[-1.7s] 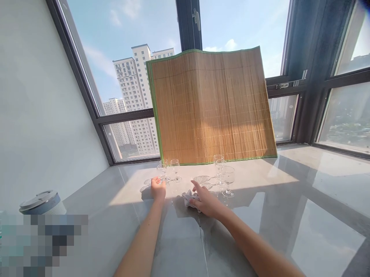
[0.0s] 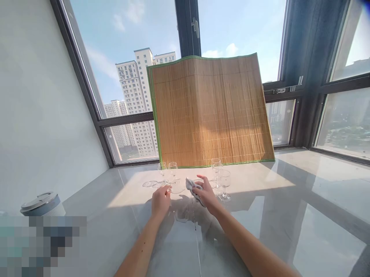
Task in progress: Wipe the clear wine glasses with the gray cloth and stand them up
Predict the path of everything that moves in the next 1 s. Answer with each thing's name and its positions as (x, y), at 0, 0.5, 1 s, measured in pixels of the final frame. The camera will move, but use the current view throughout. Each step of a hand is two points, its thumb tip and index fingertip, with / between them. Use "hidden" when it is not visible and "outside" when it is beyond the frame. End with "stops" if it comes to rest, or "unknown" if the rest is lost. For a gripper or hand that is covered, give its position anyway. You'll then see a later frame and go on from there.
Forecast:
clear wine glass: (176, 188) (186, 191) (185, 191)
left hand: (167, 192)/(172, 188) (179, 194)/(183, 192) (180, 194)/(182, 193)
right hand: (193, 188)/(197, 177) (195, 193)/(194, 177) (198, 194)/(194, 177)

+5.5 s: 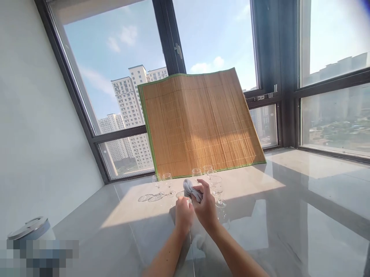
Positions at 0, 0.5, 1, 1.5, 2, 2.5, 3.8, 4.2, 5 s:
gray cloth: (192, 191) (190, 192) (187, 199) (183, 203) (189, 196) (188, 198) (188, 202) (193, 190) (202, 184)
clear wine glass: (168, 182) (168, 182) (169, 186) (177, 201) (180, 198) (177, 194) (183, 200) (188, 201) (192, 201)
right hand: (195, 195)/(197, 182) (195, 197)/(194, 184) (193, 203)/(189, 188) (189, 206)/(184, 191) (193, 198)/(191, 186) (191, 201)/(190, 187) (191, 206)/(188, 191) (193, 191)/(198, 182) (203, 185)/(208, 178)

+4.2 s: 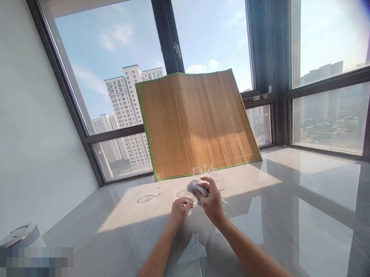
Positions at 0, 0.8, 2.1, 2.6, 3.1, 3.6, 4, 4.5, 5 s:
gray cloth: (197, 189) (205, 182) (209, 178) (187, 217) (189, 218) (185, 214) (184, 208) (188, 203) (195, 198)
clear wine glass: (191, 199) (195, 200) (201, 194) stops
clear wine glass: (156, 183) (156, 183) (156, 183) (156, 183) (159, 187) (163, 194) (168, 196) (182, 202) (185, 204)
left hand: (192, 203)/(194, 203) (196, 213)/(198, 210) (198, 206)/(200, 197) (165, 193)/(153, 187) (165, 194)/(166, 195) (166, 202)/(167, 206) (164, 204)/(165, 199) (172, 209)/(177, 211) (181, 212)/(182, 213)
right hand: (197, 189)/(201, 180) (206, 183)/(211, 176) (209, 181)/(217, 173) (191, 219)/(182, 204) (194, 222)/(182, 202) (194, 221)/(186, 195) (194, 217)/(186, 194) (198, 209)/(190, 189) (203, 204)/(199, 185)

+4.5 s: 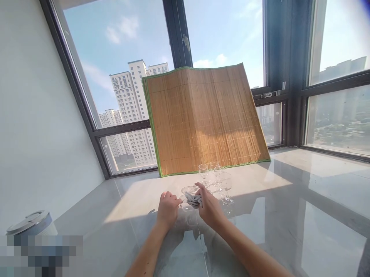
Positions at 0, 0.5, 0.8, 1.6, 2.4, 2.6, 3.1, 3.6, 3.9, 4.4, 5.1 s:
gray cloth: (193, 199) (200, 194) (196, 198) (197, 196) (197, 198) (202, 198) (199, 191) (193, 208) (199, 190) (248, 170) (239, 171)
clear wine glass: (187, 199) (191, 200) (186, 192) (185, 197) (191, 201) (192, 202) (177, 189) (165, 191) (174, 192) (179, 196) (205, 184)
left hand: (177, 205)/(182, 206) (187, 207)/(187, 209) (181, 198)/(183, 205) (175, 202)/(179, 201) (189, 208)/(189, 211) (190, 210)/(192, 217) (180, 197)/(183, 203) (176, 194)/(179, 197) (182, 198)/(181, 200) (189, 203)/(186, 209) (212, 195)/(210, 200)
right hand: (204, 206)/(196, 186) (209, 201)/(205, 182) (201, 203)/(198, 184) (209, 203)/(199, 185) (203, 198)/(200, 184) (203, 196)/(201, 181) (200, 193)/(204, 181) (192, 209)/(192, 192) (199, 190)/(203, 179) (248, 171)/(251, 163) (243, 176)/(243, 166)

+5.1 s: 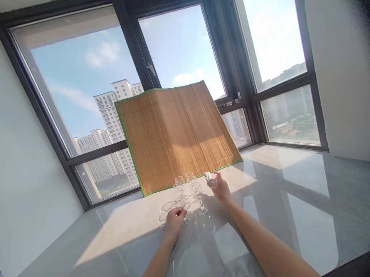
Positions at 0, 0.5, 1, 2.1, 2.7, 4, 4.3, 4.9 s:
clear wine glass: (188, 200) (188, 200) (188, 200) (188, 200) (188, 200) (145, 212) (139, 213) (136, 213)
clear wine glass: (179, 199) (179, 202) (179, 202) (179, 202) (137, 203) stops
left hand: (186, 209)/(186, 214) (182, 212)/(181, 217) (193, 221)/(189, 231) (183, 244)/(184, 229) (147, 219)/(146, 214) (152, 243)/(155, 228) (145, 234)/(144, 225) (152, 233)/(153, 233)

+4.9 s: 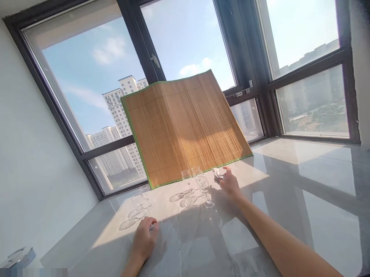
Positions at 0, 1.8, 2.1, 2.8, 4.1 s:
clear wine glass: (204, 188) hidden hidden (131, 218) (131, 218)
clear wine glass: (199, 183) (199, 183) (199, 183) (199, 183) (151, 199)

